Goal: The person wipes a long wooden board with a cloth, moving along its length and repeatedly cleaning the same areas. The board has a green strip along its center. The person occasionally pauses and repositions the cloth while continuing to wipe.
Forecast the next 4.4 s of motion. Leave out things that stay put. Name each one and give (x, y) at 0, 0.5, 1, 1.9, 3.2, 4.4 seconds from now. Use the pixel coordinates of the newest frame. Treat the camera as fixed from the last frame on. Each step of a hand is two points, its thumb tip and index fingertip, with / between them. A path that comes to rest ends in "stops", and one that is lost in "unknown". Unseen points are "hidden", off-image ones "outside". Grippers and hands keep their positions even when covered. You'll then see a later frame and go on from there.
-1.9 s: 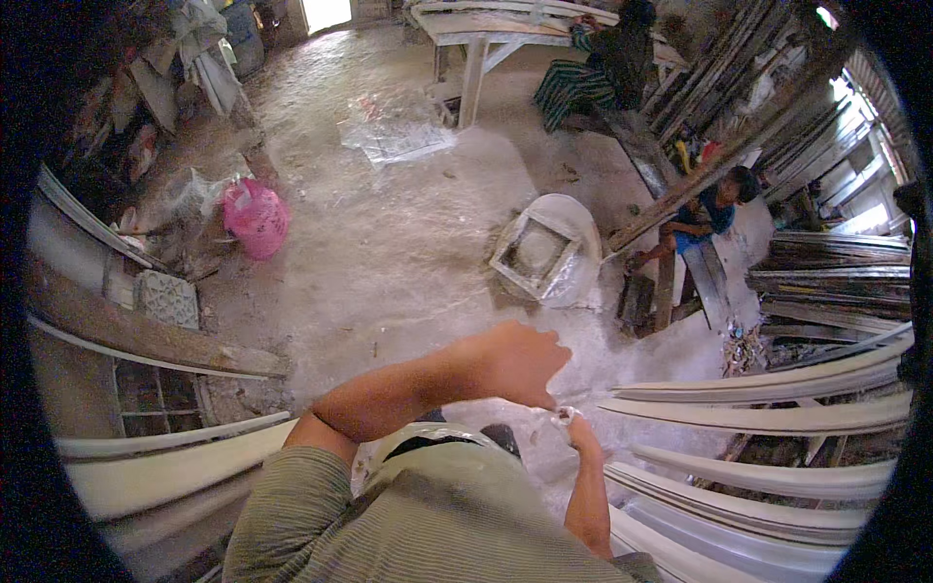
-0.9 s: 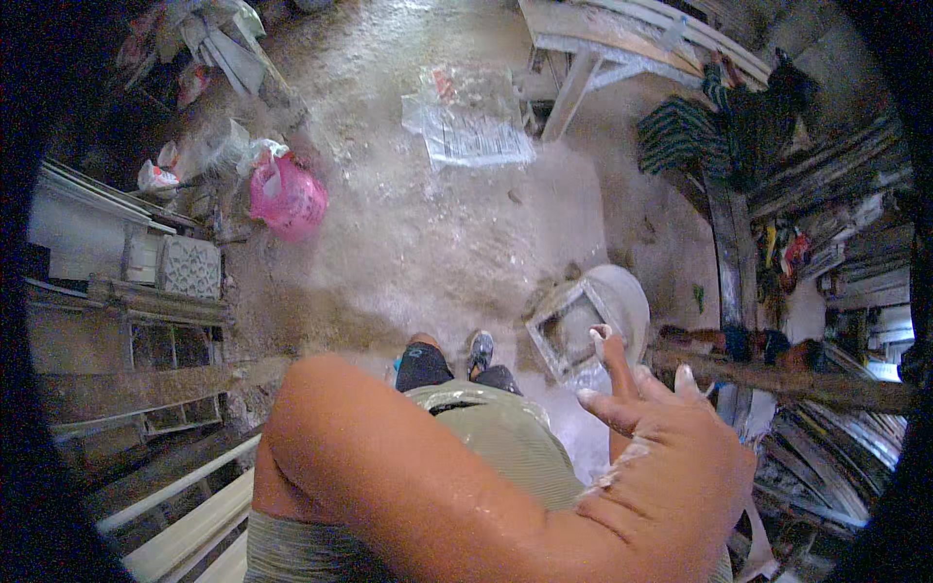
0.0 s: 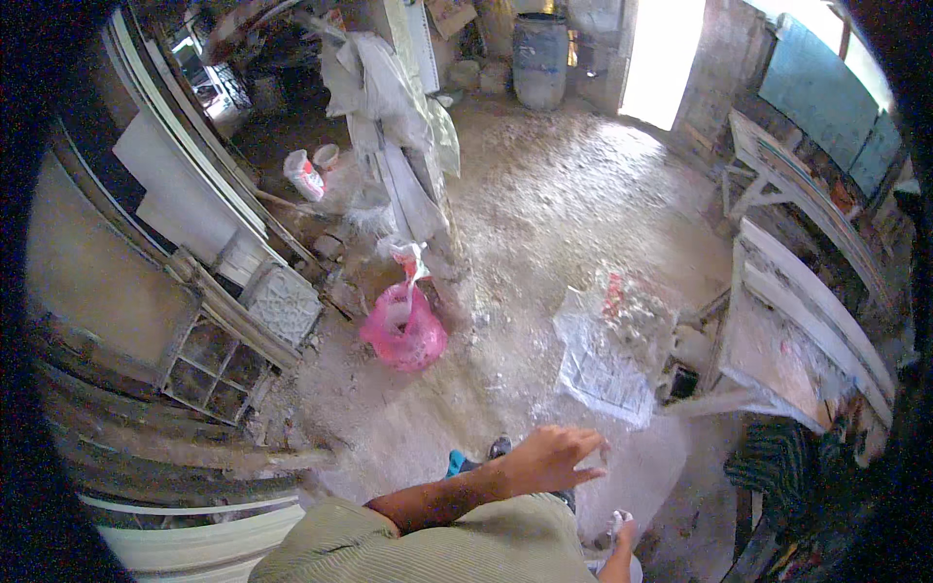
paintbrush with tan bristles: hidden hidden hidden hidden (805, 198) (754, 152)
left hand: (598, 474)/(599, 450) (550, 314)/(540, 309) (557, 267)/(554, 272) (707, 187)/(704, 193) (772, 163)/(769, 164) (773, 185)/(769, 186)
right hand: (609, 508)/(609, 507) (626, 417)/(629, 421) (668, 229)/(668, 233) (776, 218)/(775, 226) (811, 210)/(812, 207) (765, 149)/(765, 153)

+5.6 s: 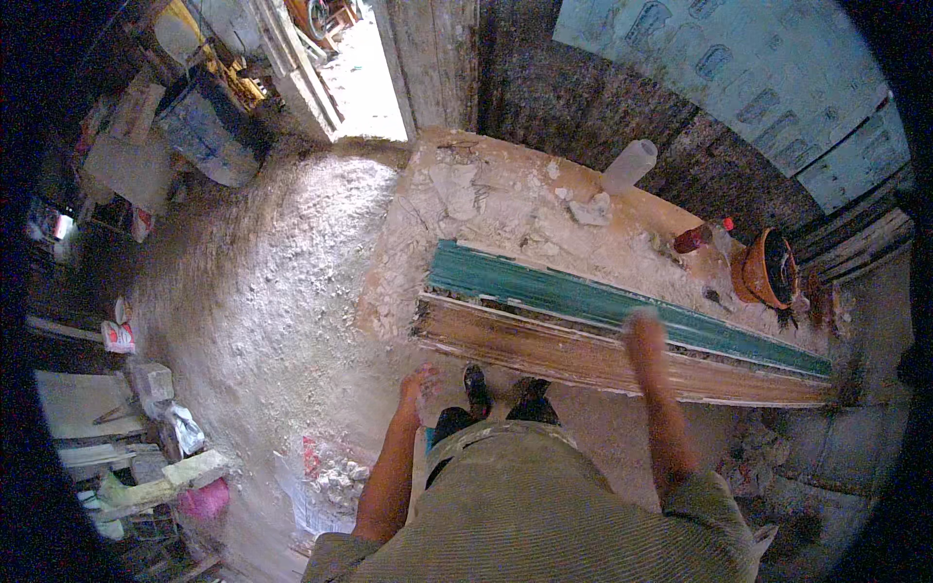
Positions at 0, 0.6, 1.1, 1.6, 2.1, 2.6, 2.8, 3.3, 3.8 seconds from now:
paintbrush with tan bristles: (636, 321) (430, 249) (590, 292) (680, 333) (410, 299) (462, 323) (399, 321) (691, 374) (693, 383)
left hand: (428, 371)/(432, 367) (430, 374)/(435, 371) (411, 383)/(417, 383) (418, 404)/(419, 401) (420, 414)/(422, 416) (420, 420)/(422, 420) (425, 423)/(427, 422) (448, 401)/(447, 398) (502, 392)/(502, 387)
right hand: (621, 324)/(622, 314) (449, 269)/(448, 262) (602, 308)/(607, 295) (684, 339)/(688, 335) (425, 309)/(424, 301) (468, 327)/(468, 321) (413, 336)/(415, 332) (683, 389)/(687, 377) (682, 381)/(689, 374)

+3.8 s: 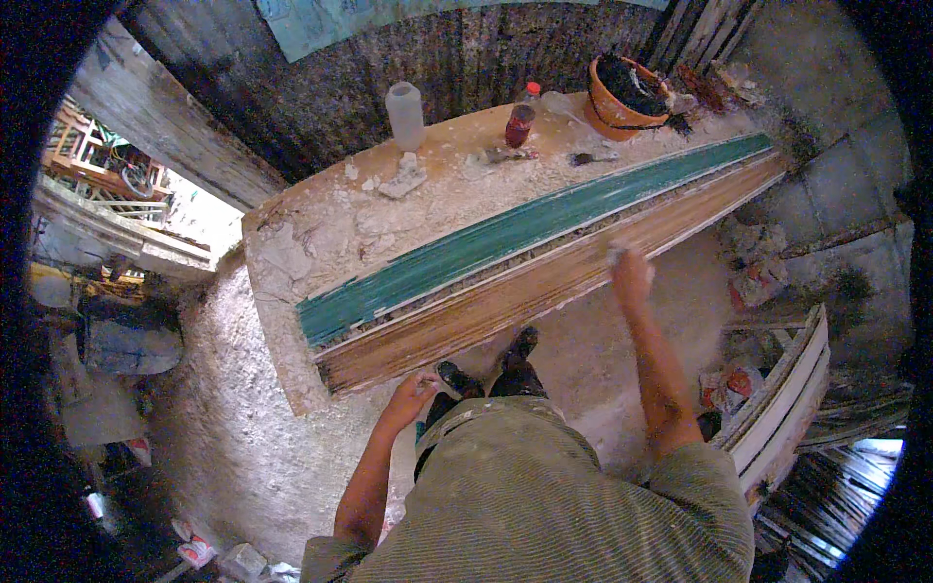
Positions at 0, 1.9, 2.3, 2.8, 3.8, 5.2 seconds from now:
paintbrush with tan bristles: (618, 252) (581, 190) (635, 198) (616, 185) (693, 157) (709, 160)
left hand: (436, 388)/(436, 382) (520, 269)/(519, 268) (518, 256)/(516, 257) (620, 249)/(610, 253) (617, 278)/(611, 278) (664, 187)/(658, 182)
right hand: (602, 260)/(605, 248) (597, 202)/(592, 195) (656, 197)/(655, 197) (624, 194)/(618, 191) (699, 164)/(694, 159) (713, 158)/(712, 158)

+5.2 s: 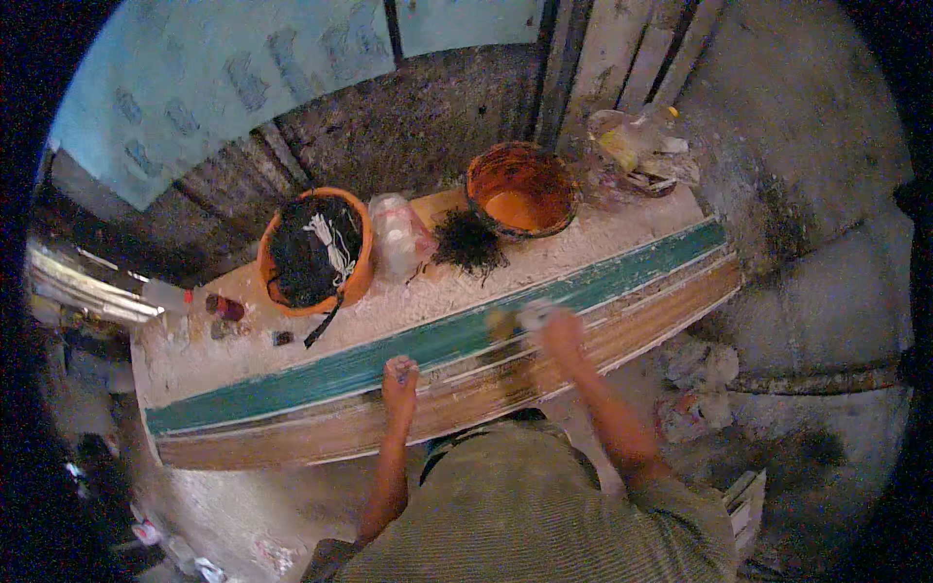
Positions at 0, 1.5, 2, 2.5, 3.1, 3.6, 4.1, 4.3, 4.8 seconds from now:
paintbrush with tan bristles: (516, 319) (569, 315) (645, 257) (675, 225) (724, 230) (723, 211) (732, 221) (695, 233) (500, 295)
left hand: (413, 366)/(406, 358) (480, 356)/(474, 350) (562, 363)/(554, 361) (566, 343)/(561, 338) (579, 336)/(574, 334) (600, 347)/(595, 342) (581, 375)/(566, 367) (566, 394)/(552, 387) (438, 499)/(435, 490)
right hand: (523, 316)/(533, 311) (581, 318)/(577, 309) (653, 260)/(651, 252) (682, 233)/(690, 229) (722, 227)/(730, 229) (715, 213)/(722, 215) (711, 203)/(717, 200) (666, 212)/(671, 207) (499, 286)/(507, 273)

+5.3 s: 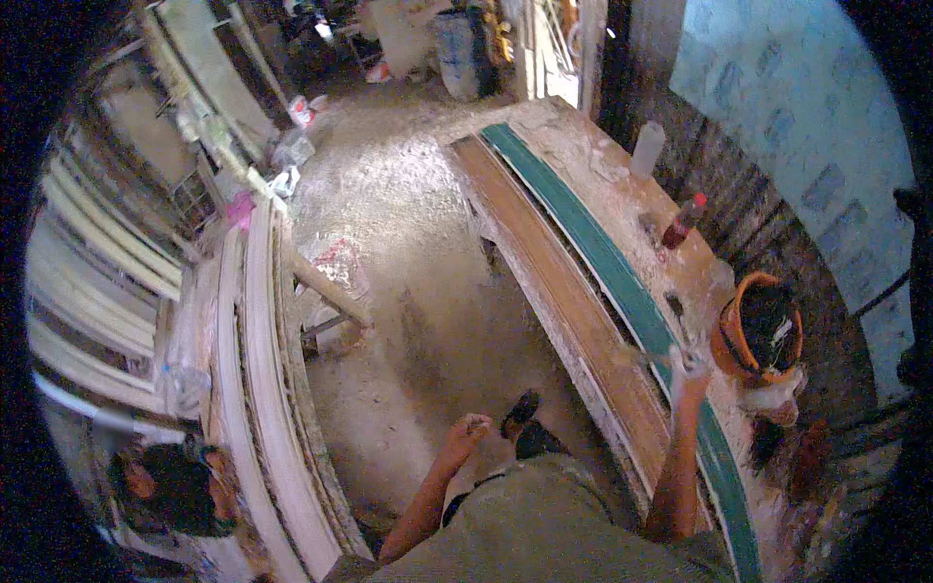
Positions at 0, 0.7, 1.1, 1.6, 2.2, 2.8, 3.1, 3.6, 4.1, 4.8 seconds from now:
paintbrush with tan bristles: (650, 357) (641, 448) (585, 304) (629, 401) (455, 136) (677, 470) (596, 349) (697, 458) (724, 501) (672, 483)
left hand: (486, 426)/(488, 424) (489, 333)/(492, 333) (491, 295)/(494, 296) (456, 283)/(458, 286) (404, 314)/(405, 319) (494, 270)/(498, 273) (579, 300)/(579, 303) (596, 372)/(597, 363) (615, 407)/(628, 383) (718, 426)/(720, 419)
right hand: (674, 353)/(677, 355) (637, 442)/(649, 443) (587, 329)/(599, 327) (635, 409)/(643, 411) (456, 135)/(458, 137) (680, 469)/(682, 470) (603, 374)/(604, 373) (690, 467)/(697, 466) (711, 506)/(719, 503) (660, 493)/(662, 487)

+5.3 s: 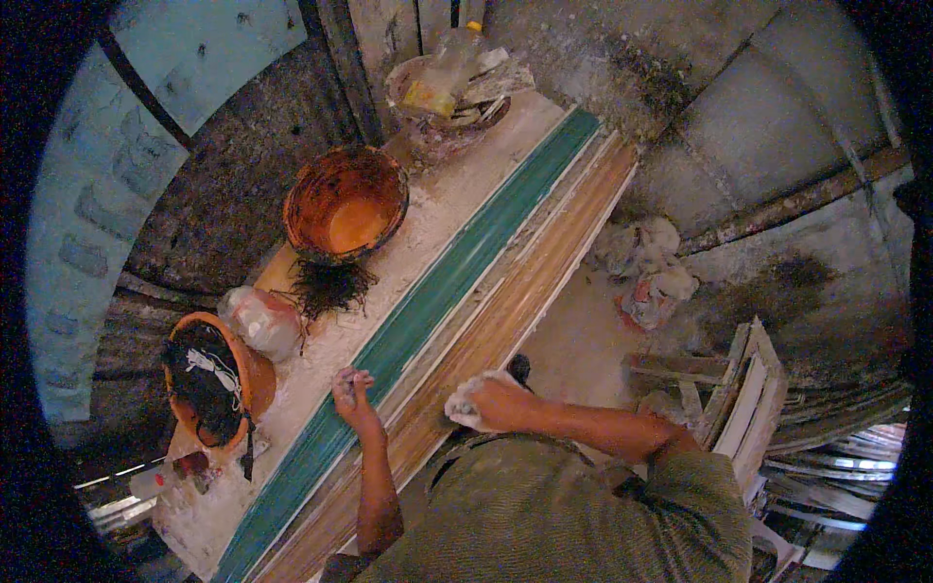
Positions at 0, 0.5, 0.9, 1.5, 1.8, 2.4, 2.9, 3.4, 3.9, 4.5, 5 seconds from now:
paintbrush with tan bristles: (459, 407) (504, 315) (596, 187) (626, 133) (591, 203) (631, 128) (536, 311) (581, 255) (640, 145) (622, 131) (597, 126)
left hand: (357, 374)/(351, 368) (389, 348)/(382, 344) (463, 343)/(454, 340) (441, 296)/(431, 295) (509, 292)/(496, 296) (561, 344)/(551, 343) (543, 396)/(536, 394) (547, 337)/(542, 331) (569, 257)/(567, 259) (575, 264)/(573, 264) (570, 255)/(568, 256)
right hand: (459, 420)/(456, 410) (510, 312)/(504, 304) (594, 190)/(590, 184) (616, 133)/(620, 125) (590, 198)/(585, 195) (622, 135)/(620, 129) (552, 308)/(544, 304) (595, 253)/(585, 247) (641, 147)/(640, 145) (630, 131)/(629, 123) (613, 115)/(607, 109)

